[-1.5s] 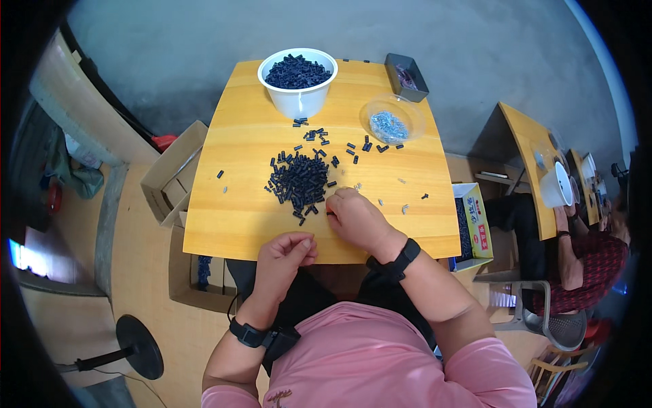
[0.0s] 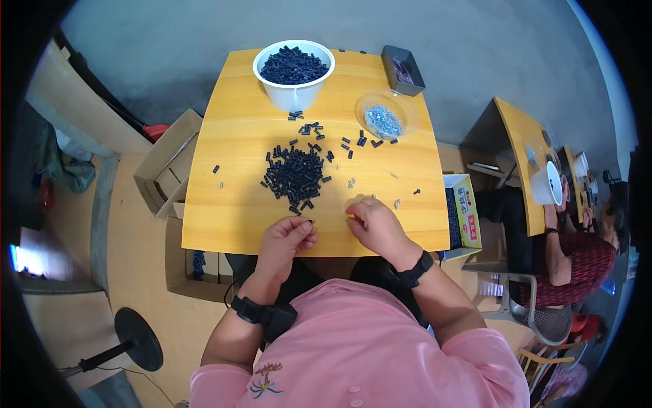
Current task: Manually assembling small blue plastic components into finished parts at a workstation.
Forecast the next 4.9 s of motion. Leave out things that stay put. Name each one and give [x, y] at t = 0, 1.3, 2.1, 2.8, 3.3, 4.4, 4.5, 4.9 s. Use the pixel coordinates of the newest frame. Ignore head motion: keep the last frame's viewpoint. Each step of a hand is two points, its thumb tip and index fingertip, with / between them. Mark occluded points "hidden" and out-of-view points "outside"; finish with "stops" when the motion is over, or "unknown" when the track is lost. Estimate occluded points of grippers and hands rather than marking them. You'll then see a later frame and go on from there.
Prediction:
dark blue plastic sleeve: [311, 221] [308, 225] [328, 226] [323, 228] [297, 229] [318, 234] [321, 234] [326, 236]
dark blue plastic sleeve: [303, 206] [303, 206] [303, 206] [303, 206] [303, 206] [327, 226] [327, 230] [330, 236]
left hand: [307, 225]/[311, 223] [303, 228]/[308, 225] [326, 230]/[327, 227] [324, 233]/[327, 231] [294, 232]/[299, 231] [316, 237]/[317, 233] [320, 238]/[320, 234] [325, 242]/[326, 236]
right hand: [353, 220]/[352, 216] [339, 170]/[336, 170] [341, 219]/[338, 215] [334, 241]/[330, 229] [317, 223]/[310, 212] [331, 226]/[330, 224] [332, 229]/[330, 226] [335, 235]/[334, 231]

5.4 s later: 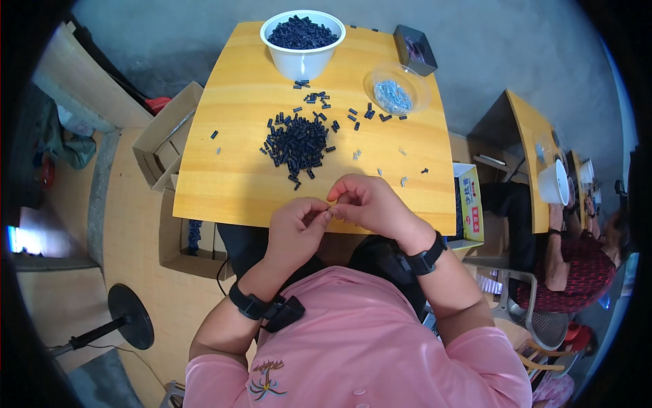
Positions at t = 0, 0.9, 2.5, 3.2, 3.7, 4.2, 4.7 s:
left hand: [328, 214]/[328, 212] [329, 197]/[339, 201] [323, 222]/[330, 224] [168, 235]/[174, 237] [260, 191]/[261, 182] [277, 191]/[277, 183] [286, 189]/[288, 184]
right hand: [334, 208]/[337, 209] [340, 208]/[337, 185] [329, 234]/[339, 228] [340, 217]/[348, 215] [300, 184]/[305, 185] [300, 180]/[301, 181] [296, 194]/[302, 187]

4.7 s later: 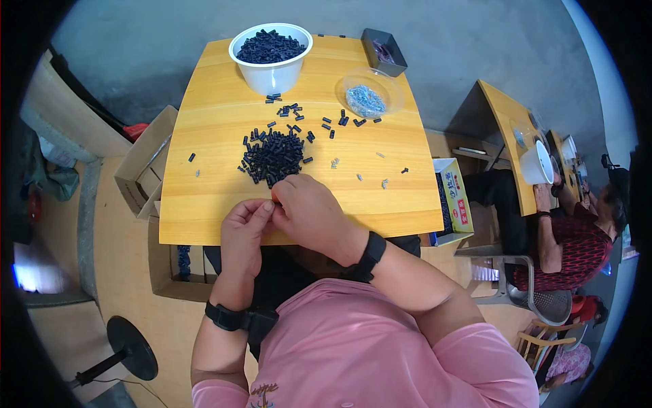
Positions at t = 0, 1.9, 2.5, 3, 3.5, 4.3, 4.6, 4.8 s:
small metal spring: [380, 154] [380, 153] [398, 149] [397, 178] [401, 182] stops
left hand: [267, 204]/[269, 199] [273, 214]/[278, 210] stops
right hand: [277, 208]/[282, 201] [389, 154]/[389, 151] [399, 151]/[398, 148] [403, 181]/[404, 176] [417, 177]/[416, 173] [410, 186]/[416, 188] [391, 191]/[395, 191] [355, 195]/[359, 194]

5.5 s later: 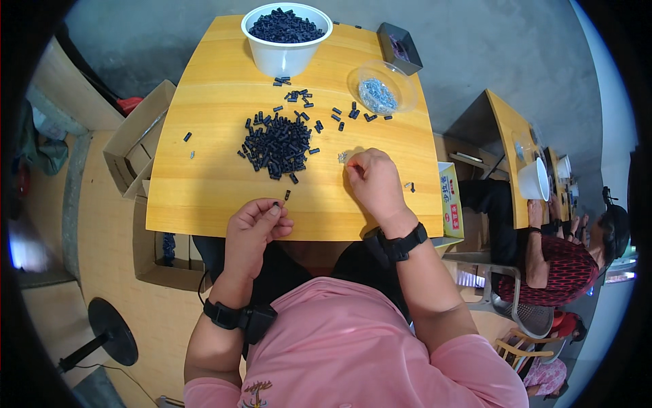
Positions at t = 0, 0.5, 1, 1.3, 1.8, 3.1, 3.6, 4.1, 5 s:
dark blue plastic sleeve: [277, 204] [275, 205] [299, 213] [310, 213] [314, 211] [324, 213] [321, 214] [303, 214] [271, 212]
small metal spring: hidden hidden [335, 189] [322, 209] [319, 206] [331, 211] hidden hidden [276, 211]
left hand: [275, 207]/[280, 203] [273, 208]/[279, 205] [297, 218]/[301, 209] [306, 220]/[310, 211] [309, 220]/[311, 209] [321, 220]/[324, 211] [320, 223]/[321, 213] [302, 226]/[306, 222] [268, 215]/[274, 211]
right hand: [353, 170]/[353, 169] [350, 173]/[350, 172] [339, 194]/[342, 193] [329, 211]/[329, 203] [325, 206]/[322, 202] [338, 206]/[337, 203] [328, 213]/[327, 208] [313, 237]/[309, 221] [294, 195]/[299, 194]

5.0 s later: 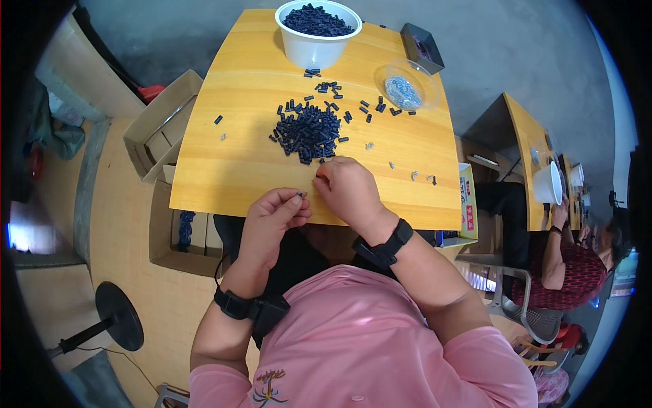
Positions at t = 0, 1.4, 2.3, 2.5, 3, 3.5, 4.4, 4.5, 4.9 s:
dark blue plastic sleeve: [300, 195] [335, 198] [338, 196] [342, 198] [337, 210] hidden hidden hidden hidden
dark blue plastic sleeve: [320, 176] [339, 195] [340, 191] [342, 194] [338, 205] hidden hidden hidden hidden
left hand: [297, 197]/[302, 194] [334, 204]/[337, 197] [334, 196]/[343, 197] [338, 198]/[348, 201] [332, 210]/[340, 214] [339, 229]/[346, 235] [298, 235]/[306, 237] [240, 224]/[249, 223] [152, 239]/[161, 238]
right hand: [321, 180]/[326, 180] [345, 195]/[341, 185] [342, 212]/[343, 183] [346, 212]/[346, 188] [343, 221]/[345, 204] [337, 245]/[354, 231] [319, 250]/[333, 238] [320, 243]/[334, 233] [337, 235]/[343, 231]

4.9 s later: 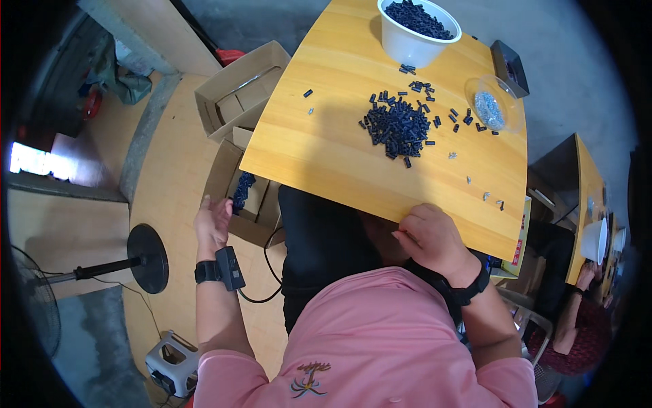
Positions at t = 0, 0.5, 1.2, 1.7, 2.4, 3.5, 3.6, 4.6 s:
left hand: [208, 194]/[217, 195] [343, 171]/[348, 163] [383, 186]/[387, 183] [382, 186]/[385, 184] [381, 185]/[384, 183] [383, 188]/[385, 186] [383, 188]/[385, 186] [400, 174]/[400, 169]
right hand: [402, 235]/[409, 233] [392, 237]/[400, 233] [464, 175]/[464, 178] [453, 168]/[453, 169] [455, 176]/[456, 178] [435, 137]/[431, 137] [436, 138]/[432, 138] [447, 161]/[448, 159]

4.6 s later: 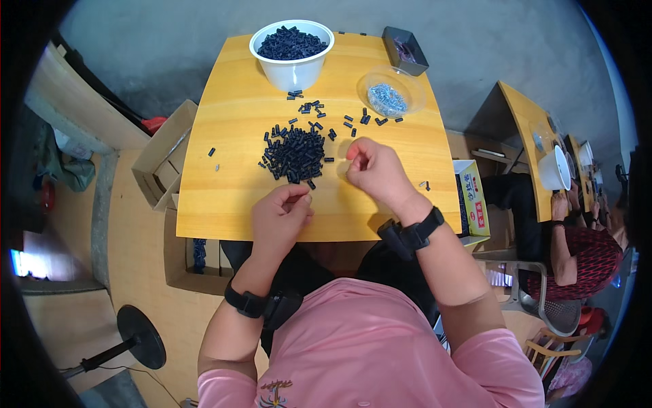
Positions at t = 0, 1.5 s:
dark blue plastic sleeve: [311, 185] [327, 213]
left hand: [309, 197]/[309, 192] [319, 216]/[320, 208]
right hand: [353, 168]/[353, 165] [341, 205]/[338, 196]

